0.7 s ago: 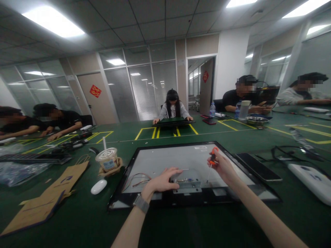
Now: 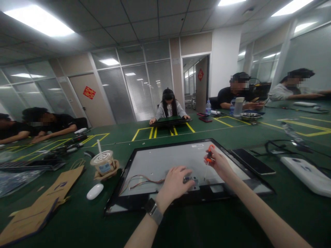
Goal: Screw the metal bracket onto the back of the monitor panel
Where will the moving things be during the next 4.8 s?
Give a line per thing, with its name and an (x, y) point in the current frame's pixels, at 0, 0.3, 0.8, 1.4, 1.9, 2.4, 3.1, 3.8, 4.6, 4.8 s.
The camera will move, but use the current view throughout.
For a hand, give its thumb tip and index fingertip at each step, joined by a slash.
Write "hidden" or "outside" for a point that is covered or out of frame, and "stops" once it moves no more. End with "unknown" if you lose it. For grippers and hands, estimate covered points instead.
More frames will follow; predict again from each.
orange-handled screwdriver: (209, 156) (209, 155) (208, 156) (203, 157) (201, 159) (199, 160) (192, 165) stops
left hand: (195, 182)/(192, 172) (193, 182)/(192, 172) (194, 182)/(193, 173) (176, 168)/(177, 164) (166, 169)/(169, 165) stops
right hand: (207, 147)/(206, 152) (207, 146)/(207, 152) (206, 148)/(206, 151) (202, 152)/(203, 149) (200, 154)/(200, 152) (199, 156)/(198, 152) (190, 165)/(188, 156) (185, 152)/(185, 154) (194, 154)/(186, 151) (190, 158)/(185, 151)

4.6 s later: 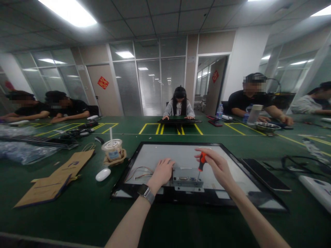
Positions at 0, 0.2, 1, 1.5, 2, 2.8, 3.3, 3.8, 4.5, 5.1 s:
right hand: (205, 155)/(196, 151) (199, 158)/(195, 151) (205, 156)/(198, 152) (206, 156)/(199, 149) (205, 155)/(201, 155) (203, 156)/(201, 153) (203, 158)/(200, 155) (204, 157)/(199, 155) (206, 155)/(199, 151) (204, 157)/(199, 151)

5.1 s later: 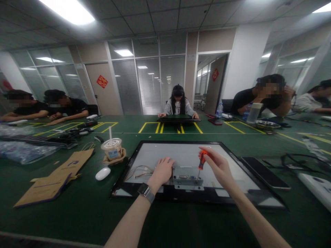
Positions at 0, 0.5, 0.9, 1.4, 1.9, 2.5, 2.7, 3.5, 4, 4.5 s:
orange-handled screwdriver: (201, 163) (201, 162) (191, 166) (191, 166) (190, 166) (190, 166) (190, 166) (189, 168) (184, 163) (185, 165)
right hand: (204, 155)/(199, 149) (202, 159)/(201, 145) (194, 164)/(198, 153) (191, 165)/(195, 155) (191, 166)/(194, 156) (191, 166)/(194, 156) (192, 166)/(195, 156) (190, 169)/(190, 158) (186, 158)/(181, 147) (184, 163)/(182, 151)

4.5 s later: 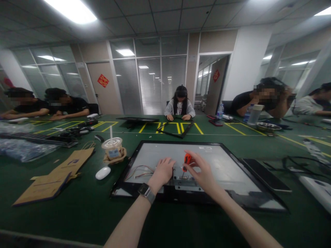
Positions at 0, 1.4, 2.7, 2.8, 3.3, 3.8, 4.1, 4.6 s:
right hand: (185, 164)/(183, 152) (191, 162)/(187, 152) (192, 160)/(189, 156) (192, 160)/(189, 157) (192, 161)/(189, 156) (193, 160)/(188, 157) (194, 159)/(187, 156) (192, 160)/(190, 158)

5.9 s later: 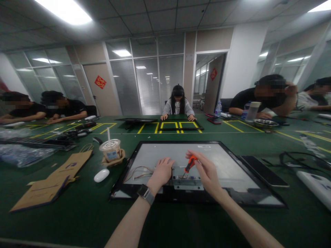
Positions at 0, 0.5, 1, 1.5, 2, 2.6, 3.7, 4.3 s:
right hand: (196, 161)/(187, 153) (192, 161)/(189, 161) (192, 161)/(188, 160) (194, 157)/(186, 153) (194, 158)/(187, 155) (191, 160)/(188, 160) (189, 161)/(185, 160) (189, 161)/(187, 157)

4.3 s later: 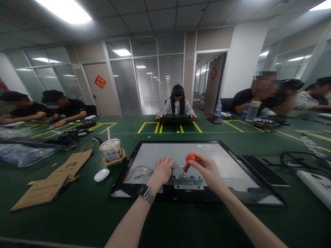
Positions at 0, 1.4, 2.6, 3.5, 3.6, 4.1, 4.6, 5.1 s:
right hand: (189, 160)/(187, 156) (192, 160)/(185, 157) stops

